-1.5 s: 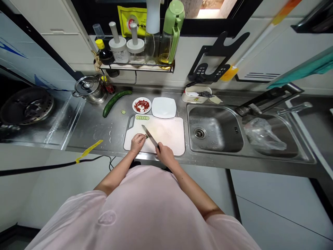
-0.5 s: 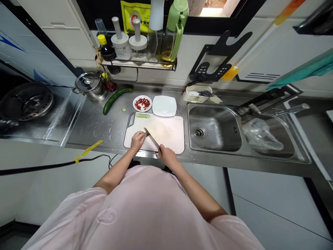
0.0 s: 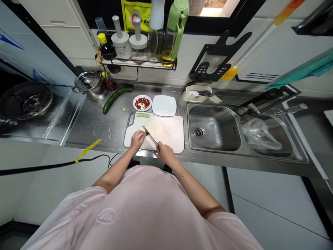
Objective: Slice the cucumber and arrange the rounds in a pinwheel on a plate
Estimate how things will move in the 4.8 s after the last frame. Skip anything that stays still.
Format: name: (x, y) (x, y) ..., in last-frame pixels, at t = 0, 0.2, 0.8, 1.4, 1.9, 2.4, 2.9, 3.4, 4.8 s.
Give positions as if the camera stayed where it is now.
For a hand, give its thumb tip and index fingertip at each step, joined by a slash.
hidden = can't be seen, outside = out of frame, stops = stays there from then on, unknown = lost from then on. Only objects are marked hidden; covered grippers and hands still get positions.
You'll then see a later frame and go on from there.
kitchen knife with black handle: (151, 138) (149, 135) (150, 136) (146, 130) (148, 134) stops
right hand: (158, 147)/(158, 147) (156, 145)/(157, 145) (156, 145)/(156, 145) (152, 139)/(152, 139) (154, 143)/(154, 142) (153, 141)/(153, 141) (154, 143)/(155, 143) (153, 141)/(153, 141) (155, 143)/(155, 143)

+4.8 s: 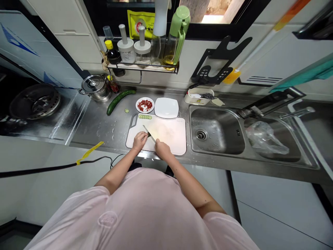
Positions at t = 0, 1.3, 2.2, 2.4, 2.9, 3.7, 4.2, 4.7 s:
kitchen knife with black handle: (150, 135) (158, 144) (163, 139) (164, 140) (164, 140) (167, 138) stops
thin cucumber round: hidden (151, 134) (160, 133) (160, 133) (159, 131) (150, 116) stops
left hand: (147, 136)/(149, 135) (147, 136)/(148, 134) (154, 131)/(154, 124) (159, 135)/(160, 130) (159, 131)/(159, 131) (149, 117)/(150, 115) (150, 117)/(152, 117) (147, 117)/(149, 116)
right hand: (157, 144)/(157, 144) (164, 154)/(165, 155) (168, 148)/(170, 145) (168, 148)/(170, 144) (169, 149)/(171, 146) (174, 150)/(175, 146) stops

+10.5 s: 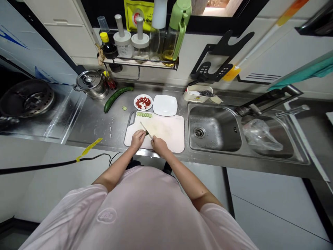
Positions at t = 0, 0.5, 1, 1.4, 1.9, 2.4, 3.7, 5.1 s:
kitchen knife with black handle: (148, 133) (147, 132) (149, 134) (145, 129) (150, 135) (154, 140) (160, 139) (166, 133)
thin cucumber round: hidden hidden hidden hidden hidden hidden (160, 134) (153, 115)
left hand: (145, 134)/(147, 133) (145, 134)/(147, 133) (145, 134)/(147, 133) (145, 134)/(147, 133) (145, 134)/(147, 133) (145, 134)/(147, 133) (151, 132)/(151, 127) (151, 115)/(152, 112)
right hand: (152, 141)/(153, 141) (152, 140)/(153, 140) (154, 142)/(154, 142) (150, 137)/(151, 137) (155, 143)/(156, 144) (159, 149)/(160, 149) (165, 150)/(167, 142) (170, 144)/(171, 144)

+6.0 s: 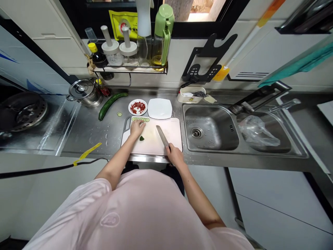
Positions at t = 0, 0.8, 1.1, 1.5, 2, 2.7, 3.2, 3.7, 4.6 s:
kitchen knife with black handle: (163, 137) (163, 137) (163, 137) (163, 137) (163, 137) (163, 137) (163, 137) (160, 137) (151, 142)
short cucumber stub: (142, 138) (139, 131) (130, 129) (120, 125) stops
thin cucumber round: (148, 119) (148, 119) (148, 119) (148, 119) (148, 119) (148, 120) (147, 127) (142, 133) (141, 133)
left hand: (145, 124)/(144, 122) (140, 135)/(139, 129) (132, 131)/(130, 126) (122, 126)/(121, 122) (125, 127)/(122, 120) (148, 121)/(148, 118) (146, 127)/(146, 125) (140, 132)/(142, 130) (139, 132)/(139, 129)
right hand: (167, 147)/(168, 148) (167, 147)/(168, 148) (167, 148)/(168, 148) (167, 148)/(168, 148) (167, 147)/(168, 148) (167, 147)/(168, 148) (167, 147)/(168, 148) (166, 148)/(167, 148) (159, 151)/(159, 150)

